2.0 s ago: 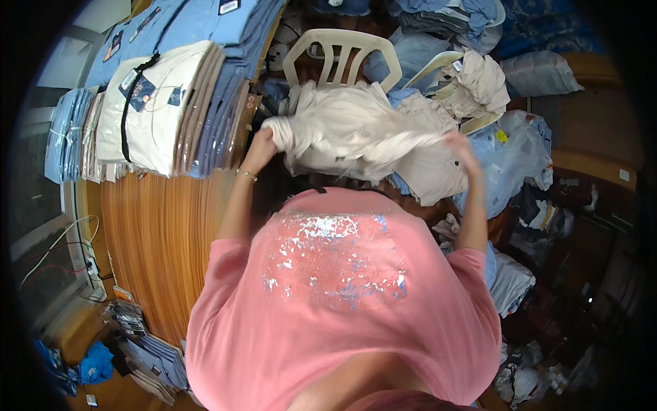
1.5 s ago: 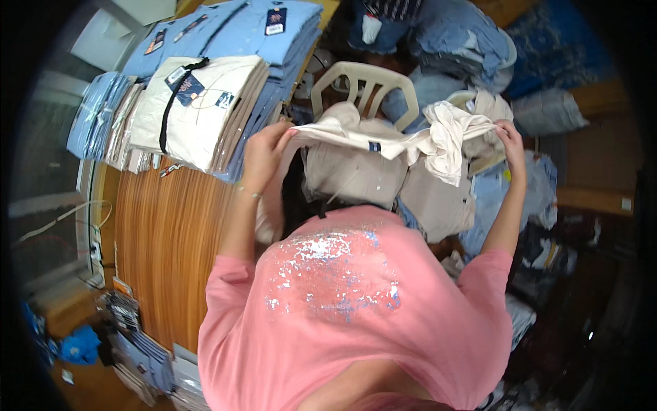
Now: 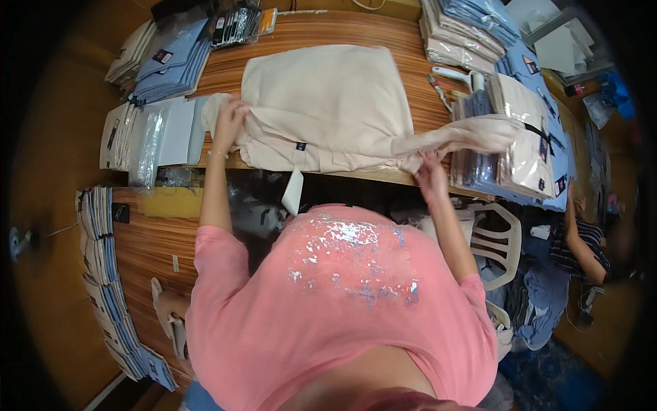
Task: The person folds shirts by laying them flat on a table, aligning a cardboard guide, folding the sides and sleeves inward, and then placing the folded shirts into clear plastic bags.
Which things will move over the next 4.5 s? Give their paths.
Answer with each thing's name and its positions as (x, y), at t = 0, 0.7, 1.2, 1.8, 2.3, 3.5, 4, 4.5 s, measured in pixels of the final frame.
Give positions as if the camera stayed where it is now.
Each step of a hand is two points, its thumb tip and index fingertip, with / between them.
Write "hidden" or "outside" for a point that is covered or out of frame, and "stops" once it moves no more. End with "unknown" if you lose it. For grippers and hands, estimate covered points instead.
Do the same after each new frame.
cream long-sleeved shirt: (326, 111) (319, 110) (337, 68) (319, 43) (353, 40) (317, 86) (326, 94) (319, 92)
left hand: (245, 104)/(243, 99) (236, 111)/(235, 113) (229, 68)/(222, 67) (238, 20)/(238, 12) outside (253, 139)/(241, 120) (247, 97)/(239, 87) (246, 55)/(239, 55)
right hand: (430, 155)/(431, 147) (385, 136)/(384, 129) (464, 48)/(465, 36) (500, 52)/(498, 45) (548, 52)/(549, 48) (407, 134)/(419, 118) (409, 109)/(413, 94) (400, 63)/(408, 51)

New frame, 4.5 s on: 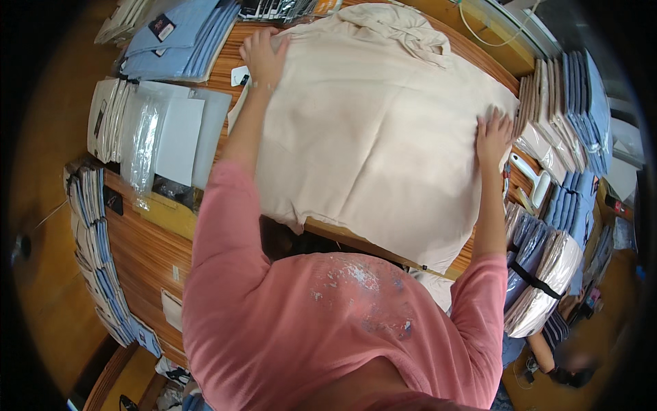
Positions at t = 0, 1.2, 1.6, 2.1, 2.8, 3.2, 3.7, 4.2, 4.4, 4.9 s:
cream long-sleeved shirt: (375, 134) (350, 148) (350, 148) (350, 148) (350, 148) (350, 148) (366, 144) (374, 170) (380, 119) (394, 120)
cardboard folding guide: (179, 140) (398, 141) (439, 189) (358, 119) (304, 115) (302, 116) (302, 117) (302, 117) (302, 117) hidden
left hand: (284, 41)/(274, 38) (259, 82)/(261, 66) (293, 90)/(292, 68) (253, 139)/(244, 118) (283, 160)/(283, 136) (280, 161)/(277, 135) (282, 191)/(296, 187) (228, 189)/(227, 160) (288, 136)/(287, 111) (347, 110)/(352, 99)
right hand: (478, 121)/(493, 109) (444, 179)/(449, 173) (463, 232)/(465, 225) (414, 158)/(437, 142) (341, 151)/(358, 119) (343, 149)/(355, 125) (443, 267)/(436, 262) (478, 257)/(482, 247) (497, 217)/(493, 208) (491, 179)/(496, 177)

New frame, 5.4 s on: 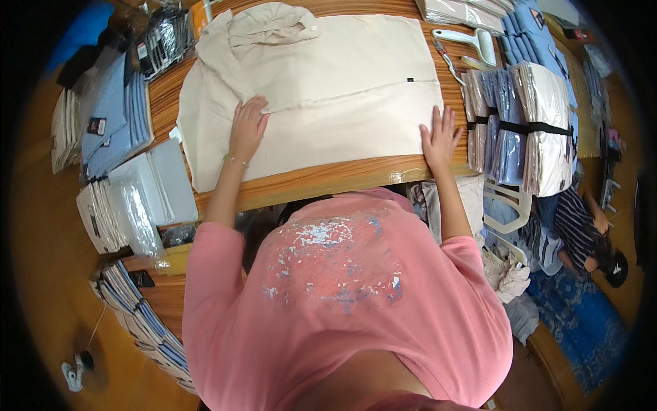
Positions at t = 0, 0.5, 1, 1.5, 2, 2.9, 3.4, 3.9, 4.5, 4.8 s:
cream long-sleeved shirt: (316, 95) (314, 97) (308, 100) (311, 99) (307, 100) (311, 99) (290, 91) (275, 98) (307, 104) (304, 94)
left hand: (267, 114)/(266, 102) (265, 114)/(265, 100) (317, 101)/(309, 95) (299, 84)/(296, 89) (285, 110)/(282, 107) (273, 110)/(273, 114) (217, 129)/(200, 114) (231, 144)/(234, 129) (200, 173)/(209, 162) (186, 174)/(162, 177)
right hand: (420, 126)/(438, 108) (446, 128)/(449, 130) (330, 103)/(327, 96) (325, 104)/(324, 98) (326, 105)/(325, 100) (326, 106)/(324, 100) (229, 8)/(239, 4) (236, 7)/(231, 9) (395, 128)/(395, 122) (401, 118)/(402, 107)

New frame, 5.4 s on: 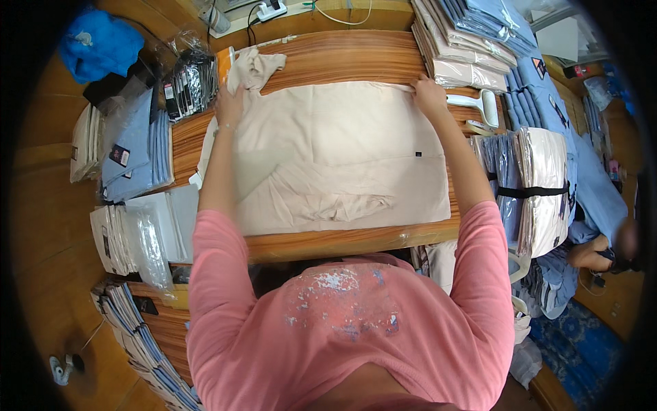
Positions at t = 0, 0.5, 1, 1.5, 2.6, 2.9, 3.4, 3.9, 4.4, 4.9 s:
cream long-sleeved shirt: (334, 154) (327, 182) (330, 180) (335, 183) (336, 183) (333, 183) (329, 184) (331, 183) (323, 193) (288, 179)
left hand: (241, 84)/(224, 80) (204, 183)/(202, 176) (278, 202)/(278, 196) (393, 202)/(391, 195) (377, 203)/(374, 199) (342, 256)/(337, 257) (358, 198)/(356, 195) (354, 195)/(353, 196) (270, 241)/(272, 227) (257, 233)/(263, 220)
right hand: (416, 90)/(413, 85) (468, 168)/(467, 161) (450, 198)/(448, 195) (401, 199)/(399, 191) (402, 200)/(399, 192) (402, 200)/(399, 192) (401, 199)/(400, 189) (401, 199)/(399, 188) (374, 177)/(371, 167) (233, 130)/(223, 126)

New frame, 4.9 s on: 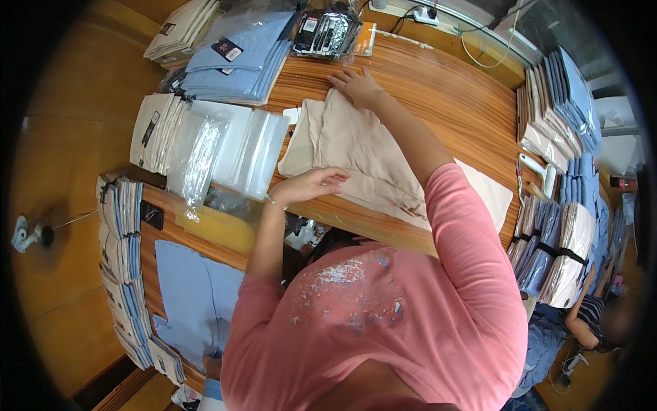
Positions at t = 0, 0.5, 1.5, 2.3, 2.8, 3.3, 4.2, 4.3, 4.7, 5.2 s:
cream long-sleeved shirt: (375, 159) (387, 168) (395, 172) (400, 174) (391, 171) (414, 190) stops
left hand: (341, 188)/(347, 180) (379, 160)/(361, 163) (434, 207)/(446, 180) (433, 190)/(430, 161) (440, 226)/(443, 201) (365, 155)/(362, 148) (369, 148)/(368, 147) (367, 145)/(368, 147) (375, 157)/(368, 158) (375, 149)/(359, 138)
right hand: (349, 92)/(340, 83) (376, 231)/(369, 206) (487, 221)/(498, 221) (463, 206)/(465, 195) (474, 182)/(472, 177) (441, 151)/(450, 151) (450, 144)/(447, 148) (445, 144)/(441, 144) (442, 145)/(439, 135) (437, 138)/(447, 133)

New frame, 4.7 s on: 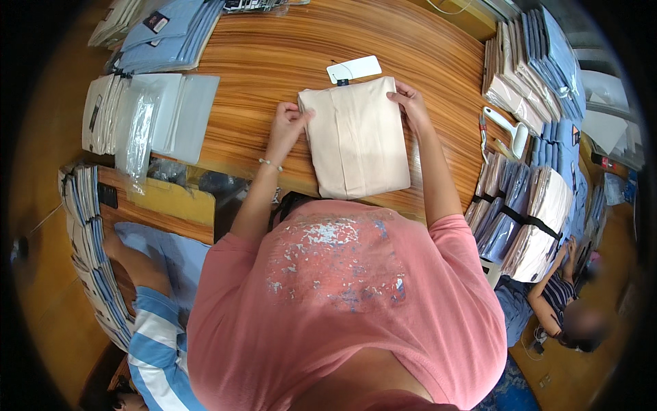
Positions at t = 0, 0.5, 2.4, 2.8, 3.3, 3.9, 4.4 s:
cream long-sleeved shirt: (355, 138) (354, 139) (364, 155) (367, 154) (367, 155) (357, 157) (339, 126)
left hand: (308, 108)/(301, 110) (309, 100)/(293, 90) (312, 184)/(306, 169) (345, 173)/(346, 165) (349, 173)/(351, 161) (229, 117)/(225, 109) (150, 140)/(133, 143)
right hand: (388, 93)/(386, 82) (384, 86)/(397, 80) (385, 208)/(392, 210) (364, 164)/(370, 154) (369, 157)/(366, 158) (400, 134)/(412, 117) (212, 155)/(211, 145)

